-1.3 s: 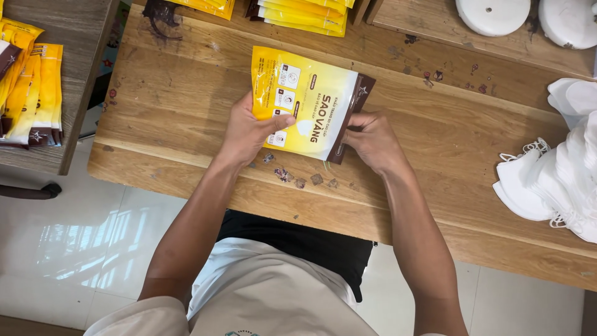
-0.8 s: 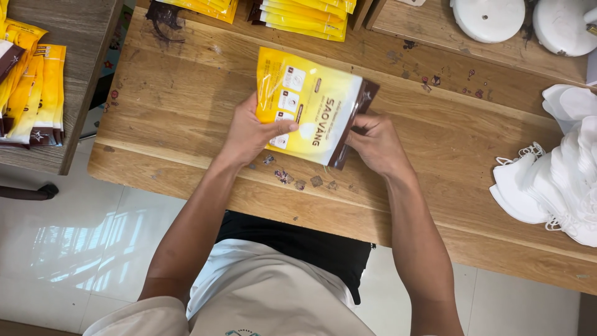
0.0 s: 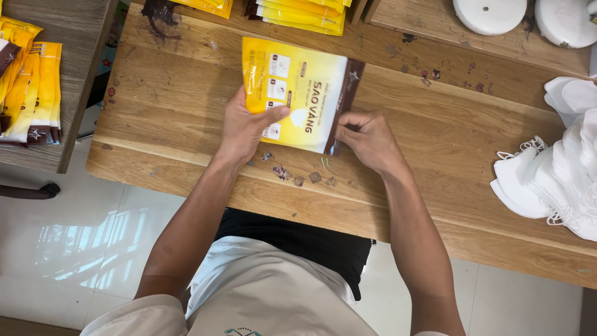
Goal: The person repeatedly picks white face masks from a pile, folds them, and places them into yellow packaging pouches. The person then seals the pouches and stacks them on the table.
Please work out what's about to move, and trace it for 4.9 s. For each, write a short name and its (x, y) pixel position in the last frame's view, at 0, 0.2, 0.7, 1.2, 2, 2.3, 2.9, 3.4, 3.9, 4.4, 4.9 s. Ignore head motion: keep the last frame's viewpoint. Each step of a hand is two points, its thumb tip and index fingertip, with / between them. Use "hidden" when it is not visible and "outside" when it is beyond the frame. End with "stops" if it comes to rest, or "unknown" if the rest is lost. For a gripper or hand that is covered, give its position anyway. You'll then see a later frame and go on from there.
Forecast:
yellow Sao Vang mask pouch: (299, 97) (287, 87) (289, 84) (292, 106) (305, 133) (313, 138) (317, 143) (315, 142) (316, 146) (311, 139) (312, 148)
left hand: (290, 109)/(274, 89) (282, 97)/(264, 81) (288, 99)/(269, 85) (261, 84)/(199, 35) (310, 104)/(313, 86) (312, 115)/(315, 89) (314, 119)/(324, 96) (312, 113)/(316, 85) (315, 117)/(324, 93) (319, 118)/(320, 89) (323, 120)/(325, 117)
right hand: (325, 130)/(326, 133) (334, 118)/(324, 118) (329, 115)/(332, 115) (335, 120)/(334, 116) (341, 115)/(355, 92) (343, 117)/(354, 97) (332, 120)/(339, 115) (336, 125)/(337, 122) (329, 130)/(333, 132) (336, 119)/(339, 121) (334, 123)/(336, 120)

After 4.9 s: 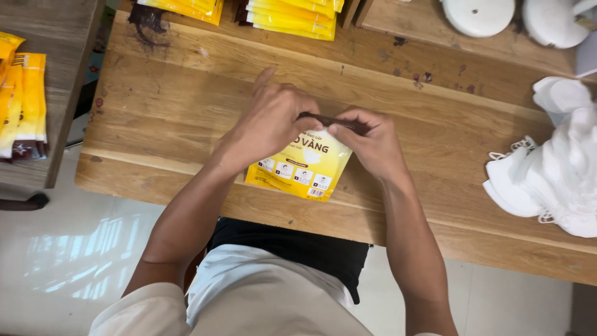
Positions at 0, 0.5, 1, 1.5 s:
yellow Sao Vang mask pouch: (306, 155) (305, 128) (259, 98) (279, 23)
left hand: (317, 126)/(319, 124) (298, 108)/(299, 104) (245, 64)/(241, 59) (219, 24)/(218, 2)
right hand: (328, 129)/(330, 126) (328, 112)/(337, 97) (250, 154)/(276, 72) (311, 49)/(313, 25)

